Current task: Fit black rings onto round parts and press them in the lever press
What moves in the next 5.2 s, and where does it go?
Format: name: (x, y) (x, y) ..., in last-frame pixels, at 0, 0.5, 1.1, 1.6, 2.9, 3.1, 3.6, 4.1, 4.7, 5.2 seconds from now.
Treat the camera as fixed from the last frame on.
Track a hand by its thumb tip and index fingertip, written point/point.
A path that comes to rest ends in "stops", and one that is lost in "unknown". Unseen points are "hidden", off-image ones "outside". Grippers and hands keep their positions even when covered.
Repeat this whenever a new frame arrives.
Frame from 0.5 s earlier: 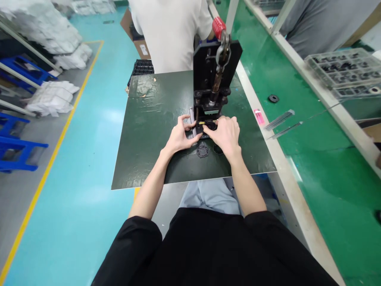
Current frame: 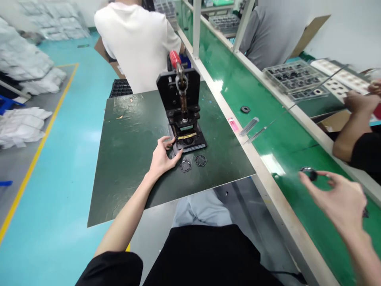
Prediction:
round black part: (308, 173) (287, 114) (274, 136) stops
round black part: (245, 110) (245, 110) (272, 132) (210, 189) (196, 180) (198, 179) (203, 176) stops
thin metal pick tool: hidden hidden hidden hidden (192, 132) (216, 143) (226, 163) (223, 166) hidden hidden
left hand: (181, 151)/(170, 138) (179, 151)/(169, 138) (182, 159)/(183, 155) (210, 187)/(215, 179) (206, 187)/(203, 175) (206, 185)/(204, 174) (211, 183)/(204, 170) stops
right hand: (294, 169)/(309, 175) (269, 112)/(278, 109) (276, 134)/(272, 137) (223, 185)/(211, 179) (191, 129)/(189, 134) (212, 140)/(207, 139) (222, 164)/(217, 159) (217, 166)/(216, 163) (211, 169)/(210, 172) (210, 169)/(210, 173)

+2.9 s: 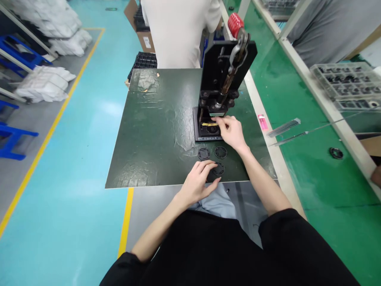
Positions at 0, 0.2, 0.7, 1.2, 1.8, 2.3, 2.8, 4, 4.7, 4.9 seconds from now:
thin metal pick tool: (215, 120) (240, 137) (246, 160) (243, 163) hidden hidden hidden hidden hidden hidden
right hand: (217, 117)/(211, 122) (238, 133)/(230, 131) (242, 160)/(236, 154) (237, 161)/(235, 157) (228, 162)/(225, 165) (227, 162)/(225, 166) (226, 163)/(224, 169) (229, 160)/(227, 162) (228, 162)/(225, 164) (228, 162)/(225, 166)

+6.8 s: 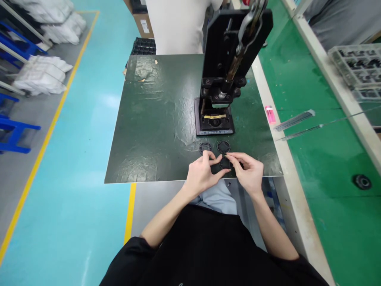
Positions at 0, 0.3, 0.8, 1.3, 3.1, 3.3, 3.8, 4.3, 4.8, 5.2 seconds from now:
red-handled press lever: (247, 2) (247, 2) (247, 2) (247, 2) (275, 32) (251, 75) (279, 28) outside stops
round black part: (224, 164) (223, 164) (224, 162) (222, 149) (214, 121) (214, 121) (214, 121) (214, 121) (215, 120) (278, 160)
left hand: (228, 170)/(215, 157) (226, 170)/(216, 158) (227, 170)/(215, 158) (224, 154)/(212, 145) (212, 133)/(194, 112) (212, 132)/(194, 112) (211, 133)/(195, 113) (211, 133)/(194, 113) (209, 133)/(191, 113) (208, 133)/(191, 113)
right hand: (229, 156)/(226, 155) (229, 158)/(223, 158) (234, 152)/(231, 153) (258, 149)/(258, 146) (269, 35)/(261, 38) (238, 68)/(237, 69) (253, 25)/(249, 29) (254, 69)/(250, 89) (208, 119)/(217, 120) (267, 158)/(276, 163)

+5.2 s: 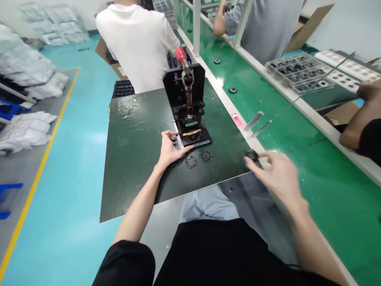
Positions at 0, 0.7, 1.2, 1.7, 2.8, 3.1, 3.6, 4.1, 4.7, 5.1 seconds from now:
round black part: (252, 156) (320, 115) (320, 114) (320, 114) (320, 114) hidden hidden hidden hidden hidden
round black part: (233, 90) (233, 90) (233, 90) (233, 90) (233, 90) (233, 90) (233, 90) (233, 90) (233, 90) (264, 118)
thin metal pick tool: hidden hidden hidden hidden hidden hidden hidden hidden (356, 115) (267, 113)
right hand: (246, 156)/(255, 159) (309, 118)/(313, 121) (302, 135)/(293, 126) (270, 124)/(273, 128) (284, 118)/(274, 118) (286, 117)/(284, 114) (259, 121)/(259, 122) (252, 129)/(249, 134) (330, 115)/(309, 119) (251, 120)/(260, 120)

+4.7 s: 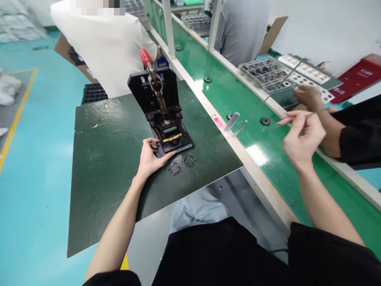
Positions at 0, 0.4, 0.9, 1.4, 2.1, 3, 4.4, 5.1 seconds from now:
round black part: (231, 117) (242, 118) (265, 158) (196, 177) (198, 182) (196, 183) (194, 183) (192, 186)
thin metal pick tool: (313, 114) (243, 113) hidden hidden (224, 143) (185, 132) (209, 166) (198, 174)
left hand: (174, 152)/(156, 142) (174, 154)/(158, 143) (170, 164)/(163, 163) (187, 189)/(187, 185) (202, 184)/(201, 176) (201, 187)/(195, 176) (199, 186)/(189, 175) (198, 186)/(190, 179)
right hand: (294, 114)/(278, 118) (231, 120)/(238, 121) (261, 158)/(262, 156) (194, 181)/(192, 174) (218, 142)/(212, 147) (177, 132)/(178, 137) (197, 173)/(197, 178) (192, 175)/(195, 182)

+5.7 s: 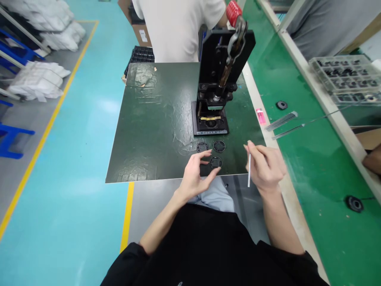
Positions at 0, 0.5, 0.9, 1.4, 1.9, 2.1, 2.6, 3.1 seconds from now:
round black part: (215, 163) (216, 162) (216, 162) (216, 164) (216, 164) (215, 165) (215, 164) (209, 123)
thin metal pick tool: (249, 166) (241, 163) (255, 156) (234, 152) (228, 154) (225, 156) (274, 152) (259, 158)
left hand: (219, 170)/(211, 156) (235, 179)/(237, 187) (219, 172)/(217, 159) (217, 171)/(216, 155) (217, 171)/(216, 155) (216, 170)/(216, 154) (217, 170)/(214, 158) (210, 129)/(203, 115)
right hand: (245, 149)/(244, 145) (249, 160)/(254, 147) (241, 157)/(235, 161) (227, 155)/(224, 160) (223, 157)/(222, 162) (220, 158)/(220, 164) (258, 147)/(252, 148) (258, 151)/(253, 145)

